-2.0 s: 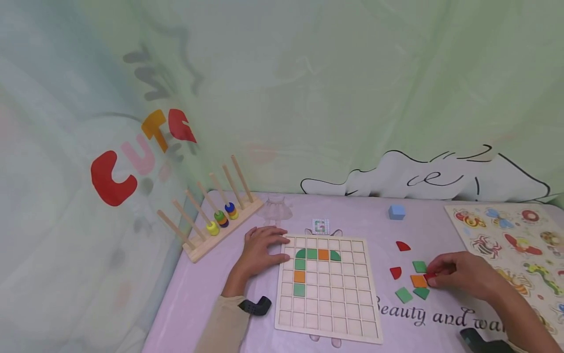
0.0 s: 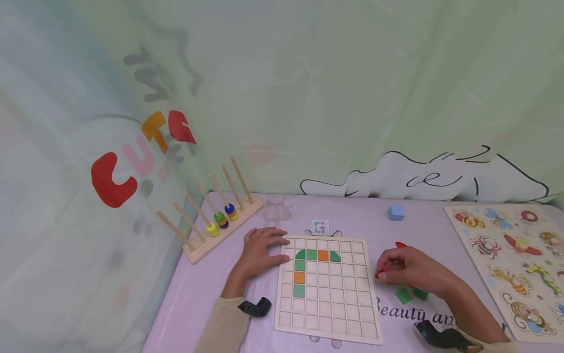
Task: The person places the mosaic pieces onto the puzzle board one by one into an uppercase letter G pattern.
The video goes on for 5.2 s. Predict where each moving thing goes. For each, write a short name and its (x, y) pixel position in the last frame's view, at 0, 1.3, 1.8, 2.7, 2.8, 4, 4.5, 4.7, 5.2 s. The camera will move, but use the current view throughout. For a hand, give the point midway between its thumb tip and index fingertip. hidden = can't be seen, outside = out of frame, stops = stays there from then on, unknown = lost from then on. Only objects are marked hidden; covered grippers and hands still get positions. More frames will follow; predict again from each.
red quarter-circle tile: (380, 275) (301, 301) stops
right hand: (389, 274) (314, 298) (313, 301) (315, 300) (316, 301) (379, 278) (408, 287) (412, 291) (413, 292)

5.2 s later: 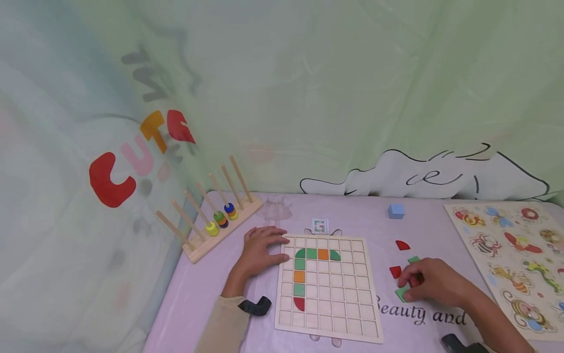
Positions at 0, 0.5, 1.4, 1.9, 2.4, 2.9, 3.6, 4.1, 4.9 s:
light green square tile: (402, 294) (403, 294) (348, 267) (330, 267) (321, 275) (311, 294) (312, 303) stops
right hand: (413, 291) (415, 291) (361, 264) (344, 264) (333, 272) (323, 288) (322, 297) stops

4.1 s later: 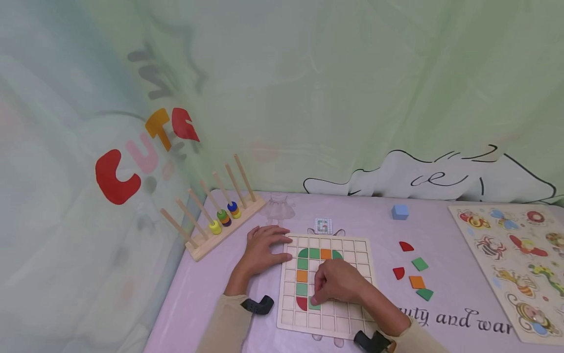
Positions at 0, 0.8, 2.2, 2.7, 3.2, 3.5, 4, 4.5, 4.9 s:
right hand: (326, 298) (327, 299) (351, 288) (407, 280) (429, 280) (428, 281) (428, 275) (429, 275) (424, 272)

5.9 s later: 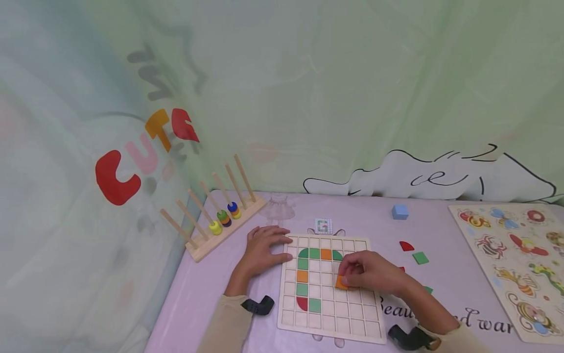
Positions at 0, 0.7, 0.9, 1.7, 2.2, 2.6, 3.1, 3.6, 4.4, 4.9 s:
orange square tile: (341, 282) (328, 307) stops
green quarter-circle tile: (428, 289) (428, 289) (428, 289) (428, 289) (428, 289) (428, 289) (428, 289) (423, 290) (418, 280) (419, 279)
right hand: (352, 277) (339, 300) (338, 301) (340, 300) (343, 300) (366, 291) (414, 285) (427, 288) (427, 281) (427, 281)

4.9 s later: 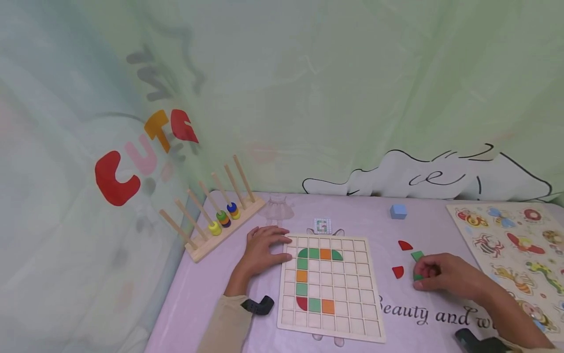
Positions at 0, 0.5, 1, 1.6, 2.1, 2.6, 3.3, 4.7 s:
green quarter-circle tile: (418, 277) (389, 285) (357, 295) (344, 303) (339, 307) stops
right hand: (426, 280) (404, 282) (371, 292) (359, 299) (355, 303) (355, 304) (355, 302) (417, 259)

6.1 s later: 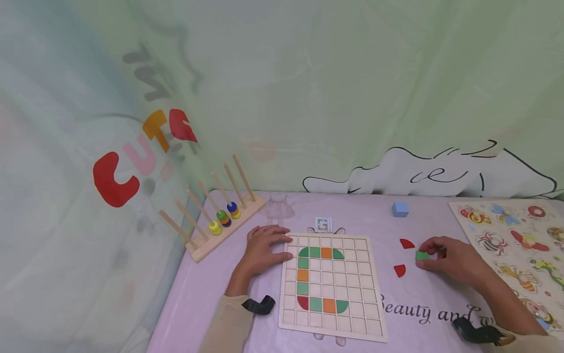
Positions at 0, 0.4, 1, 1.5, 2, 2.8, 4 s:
light green square tile: (422, 257) (420, 256) (396, 259) (370, 273) (347, 285) (342, 292) (342, 292)
right hand: (431, 257) (428, 257) (403, 260) (379, 272) (361, 283) (355, 287) (356, 289)

